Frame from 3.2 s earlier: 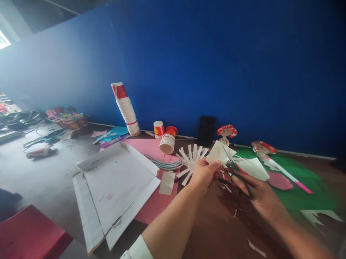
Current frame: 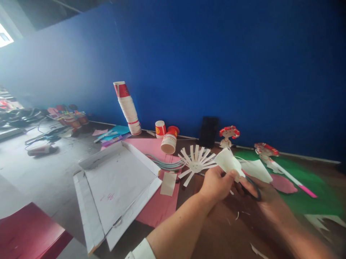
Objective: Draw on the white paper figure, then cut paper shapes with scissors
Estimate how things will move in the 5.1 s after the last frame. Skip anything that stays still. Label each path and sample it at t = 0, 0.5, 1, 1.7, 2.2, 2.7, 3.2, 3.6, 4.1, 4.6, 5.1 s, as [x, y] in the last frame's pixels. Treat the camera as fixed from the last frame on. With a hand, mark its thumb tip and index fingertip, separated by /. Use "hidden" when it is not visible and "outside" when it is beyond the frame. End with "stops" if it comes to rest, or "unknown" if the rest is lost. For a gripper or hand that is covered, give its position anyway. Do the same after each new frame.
black-handled scissors: [245, 178] [245, 178] [245, 178] [241, 174] [243, 175] [242, 174] [243, 175] [242, 175] [242, 175] [240, 173] [239, 171]
left hand: [235, 173]/[236, 181] [234, 173]/[235, 181] [234, 172]/[235, 180] [230, 167]/[230, 168] [236, 168]/[232, 170] [235, 169]/[232, 171] [235, 169]/[232, 170] [234, 168]/[231, 171] [234, 169]/[232, 170] [226, 170]/[223, 171] [224, 169]/[221, 171]
right hand: [235, 178]/[242, 191] [235, 177]/[240, 191] [235, 176]/[234, 186] [235, 177]/[233, 183] [235, 177]/[235, 185] [236, 176]/[238, 189] [235, 177]/[233, 185] [236, 175]/[233, 183] [235, 177]/[233, 183] [236, 178]/[231, 179] [237, 176]/[235, 184]

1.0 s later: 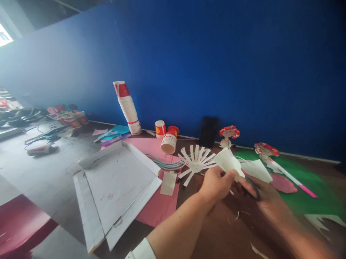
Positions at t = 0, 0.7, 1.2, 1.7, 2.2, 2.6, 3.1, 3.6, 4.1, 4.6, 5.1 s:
black-handled scissors: [245, 178] [241, 174] [243, 175] [243, 174] [243, 175] [242, 175] [242, 175] [240, 172] stops
left hand: [234, 172]/[235, 180] [230, 167]/[230, 167] [236, 168]/[232, 170] [235, 169]/[232, 171] [235, 169]/[232, 170] [234, 168]/[232, 171] [234, 169]/[232, 170] [226, 170]/[224, 171] [224, 169]/[221, 171] [226, 170]/[222, 172] [228, 171]/[221, 173]
right hand: [236, 176]/[234, 186] [235, 177]/[233, 183] [235, 177]/[235, 185] [236, 176]/[238, 188] [235, 177]/[233, 185] [236, 175]/[233, 183] [236, 176]/[233, 183] [236, 178]/[232, 179] [237, 176]/[235, 184] [239, 176]/[243, 192] [237, 175]/[242, 191]

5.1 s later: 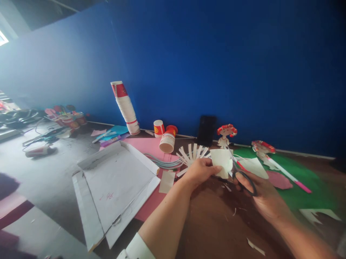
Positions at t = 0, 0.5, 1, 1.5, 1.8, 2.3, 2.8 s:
small white paper cutout: [221, 162] [220, 158] [219, 158] [218, 156] [217, 155] stops
left hand: [225, 169]/[219, 171] [219, 165]/[212, 168] [215, 164]/[211, 166] [214, 161]/[209, 164] [212, 159]/[207, 162] [210, 157]/[206, 160] [208, 156]/[205, 159]
right hand: [234, 172]/[239, 188] [234, 172]/[239, 188] [233, 173]/[238, 188] [233, 174]/[237, 189] [232, 174]/[233, 186] [230, 175]/[235, 190] [230, 176]/[224, 176]

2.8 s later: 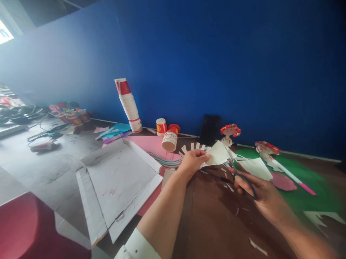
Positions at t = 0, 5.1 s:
left hand: [211, 155]/[208, 158] [226, 156]/[219, 158]

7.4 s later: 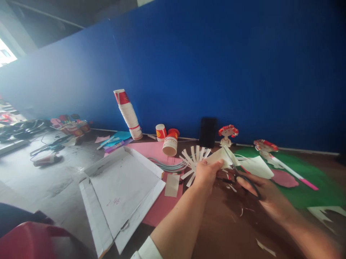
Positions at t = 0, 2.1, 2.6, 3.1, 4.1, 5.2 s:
small white paper cutout: [221, 158] [227, 165] [226, 166] [228, 166] [228, 167] [238, 167]
black-handled scissors: [237, 173] hidden [240, 173] [241, 174] [241, 176] [251, 183]
left hand: [225, 158]/[221, 159] [233, 163]/[229, 165] [227, 160]/[223, 165] [228, 162]/[226, 167] [231, 162]/[222, 168] [236, 165]/[233, 177]

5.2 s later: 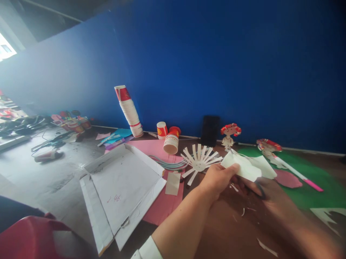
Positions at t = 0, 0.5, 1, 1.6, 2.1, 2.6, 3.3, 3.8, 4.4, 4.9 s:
small white paper cutout: [241, 166] [240, 166] [240, 167] [239, 167] [231, 167] [229, 168] stops
black-handled scissors: [254, 183] [254, 183] [254, 183] [253, 182] [246, 177] [243, 172] stops
left hand: [239, 164]/[235, 177] [239, 164]/[235, 177] [236, 165]/[235, 176] [237, 164]/[233, 170] [232, 160]/[227, 166] [226, 164]/[225, 169] stops
right hand: [237, 179]/[244, 195] [236, 182]/[244, 196] [239, 178]/[239, 185] [238, 180]/[230, 178] stops

